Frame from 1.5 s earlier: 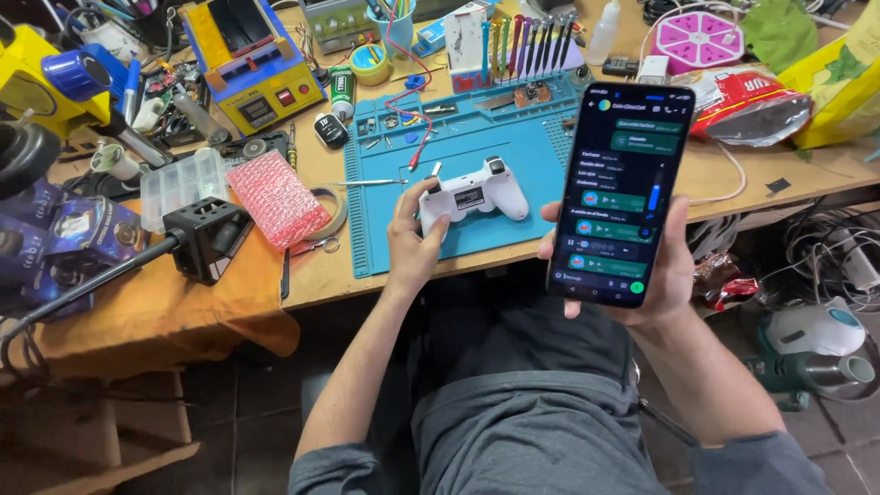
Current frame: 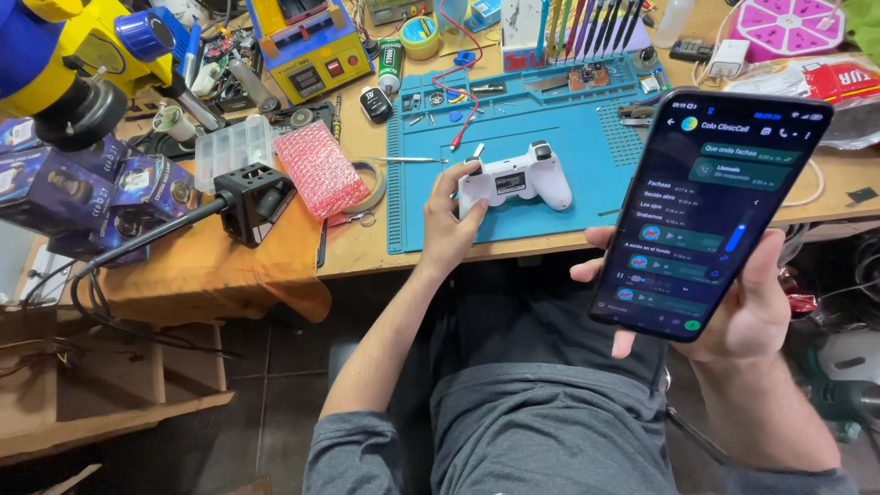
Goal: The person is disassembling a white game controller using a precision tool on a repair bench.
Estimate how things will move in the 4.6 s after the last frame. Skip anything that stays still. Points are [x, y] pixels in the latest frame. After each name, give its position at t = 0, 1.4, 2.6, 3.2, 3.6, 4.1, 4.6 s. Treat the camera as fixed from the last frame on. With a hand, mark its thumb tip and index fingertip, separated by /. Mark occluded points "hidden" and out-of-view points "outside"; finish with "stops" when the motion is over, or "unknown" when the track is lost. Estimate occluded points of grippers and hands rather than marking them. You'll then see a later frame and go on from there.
black smartphone: [708, 216] [691, 216] [691, 213] [702, 207] [703, 207] [699, 204] [680, 213]
right hand: [780, 239]/[645, 184] [787, 232]/[636, 195] [797, 254]/[659, 212] [808, 250]/[667, 205] [810, 249]/[670, 206] [806, 249]/[666, 202] [781, 251]/[656, 204]

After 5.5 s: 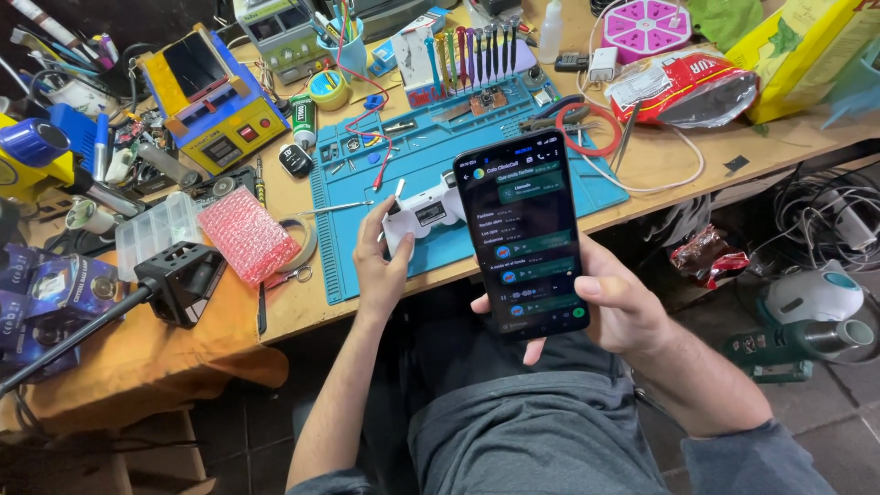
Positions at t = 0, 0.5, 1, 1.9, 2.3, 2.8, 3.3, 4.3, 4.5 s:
black smartphone: [524, 235] [512, 246] [509, 245] [526, 227] [531, 223] [531, 224] [526, 231] [514, 290] [456, 361]
right hand: [577, 287]/[509, 241] [566, 290]/[498, 247] [564, 290]/[496, 249] [564, 319]/[509, 227] [570, 314]/[515, 220] [570, 318]/[516, 218] [568, 323]/[511, 227] [600, 295]/[494, 290] [551, 389]/[473, 345]

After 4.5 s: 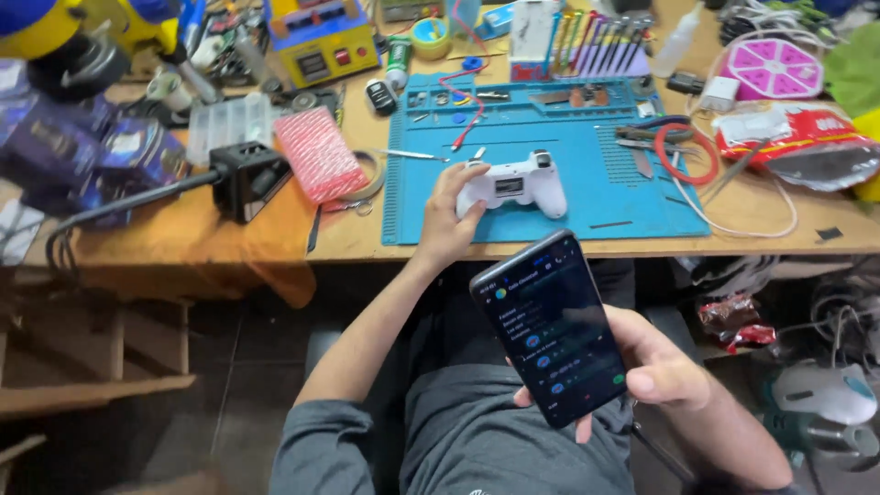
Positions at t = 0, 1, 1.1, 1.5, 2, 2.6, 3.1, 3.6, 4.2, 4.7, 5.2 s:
black smartphone: [551, 327] [638, 260] [638, 263] [618, 239] [620, 225] [616, 203] [615, 202] [615, 202] [615, 202] [607, 191] [599, 181]
left hand: [481, 203]/[487, 170] [478, 205]/[461, 163] stops
right hand: [631, 383]/[543, 323] [663, 265]/[634, 239] [661, 263]/[631, 239] [635, 278]/[619, 234] [623, 275]/[625, 258] [620, 250]/[618, 259] [651, 253]/[673, 251] [632, 258]/[658, 231] [661, 246]/[674, 230] [582, 198]/[642, 153] [584, 193]/[633, 137]

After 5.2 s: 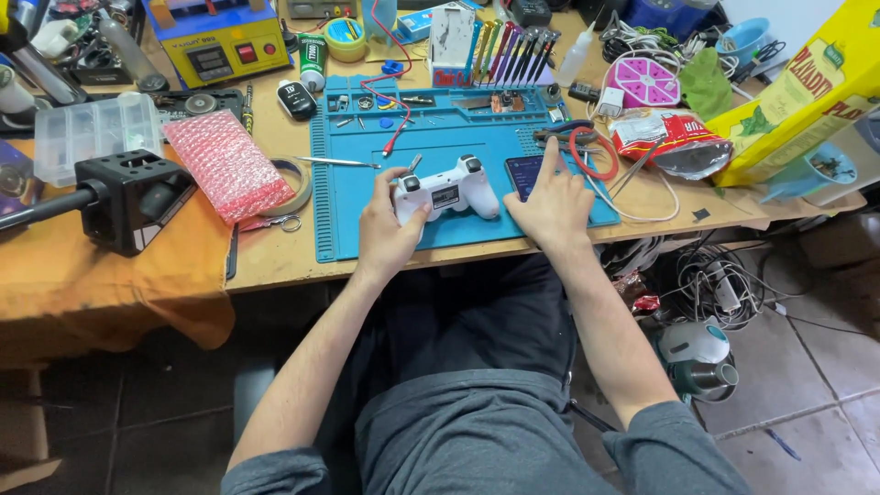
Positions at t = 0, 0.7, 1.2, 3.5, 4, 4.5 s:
black smartphone: [529, 182] [555, 185] outside hidden hidden hidden
right hand: [517, 194]/[555, 140] [536, 178]/[570, 142] outside unknown

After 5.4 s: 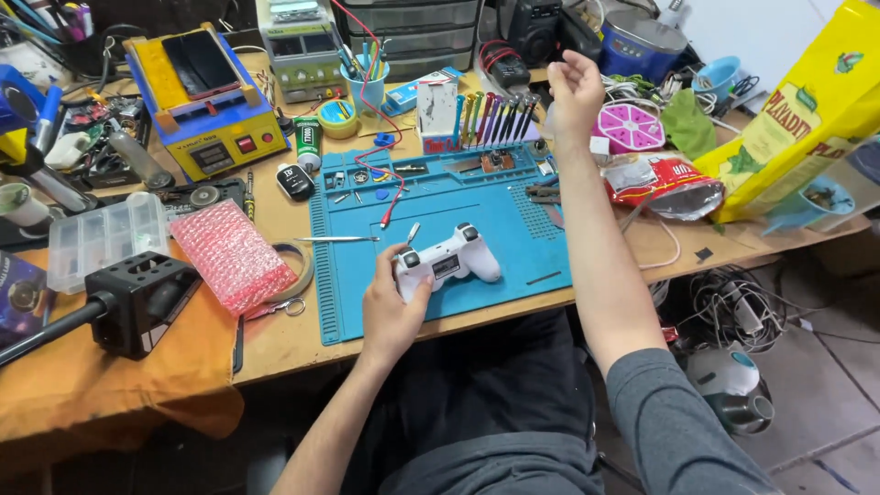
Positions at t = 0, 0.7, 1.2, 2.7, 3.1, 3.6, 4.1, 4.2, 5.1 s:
black precision screwdriver: hidden [526, 120] [525, 122] [522, 122] [522, 122] [523, 121] [529, 114] [533, 108] [498, 264]
right hand: [554, 64]/[564, 53] [528, 123]/[531, 106] [526, 118]/[527, 115] [523, 118]/[521, 103] [521, 111]/[519, 106] [518, 109]/[522, 111] [522, 97]/[526, 91] [521, 94]/[529, 92] [497, 269]/[504, 268]

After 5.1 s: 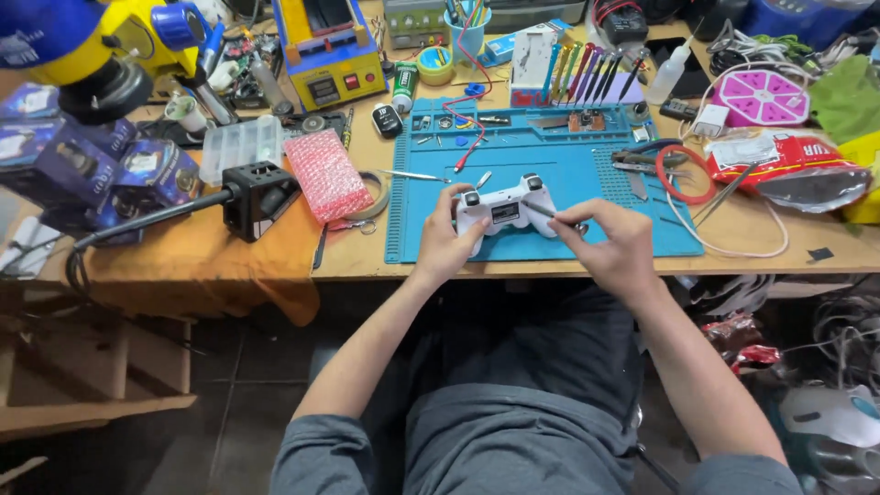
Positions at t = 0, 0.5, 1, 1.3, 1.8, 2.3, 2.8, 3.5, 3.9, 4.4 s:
black precision screwdriver: [553, 214] [557, 230] [545, 223] [542, 221] [535, 217] [530, 219] [529, 217] [526, 216] [520, 213] [518, 212]
left hand: [488, 223]/[470, 188] [493, 220]/[475, 185] [494, 223]/[477, 188] [493, 223]/[476, 188] [496, 222]/[474, 203] [498, 236]/[482, 186] [494, 240]/[491, 190] stops
right hand: [552, 220]/[558, 218] [549, 234]/[557, 239] [546, 225]/[548, 237] [545, 223]/[546, 232] [541, 222]/[536, 218] [528, 218]/[526, 221] [536, 214]/[528, 222] [534, 221]/[532, 212] [529, 216]/[520, 207] [541, 216]/[518, 210]

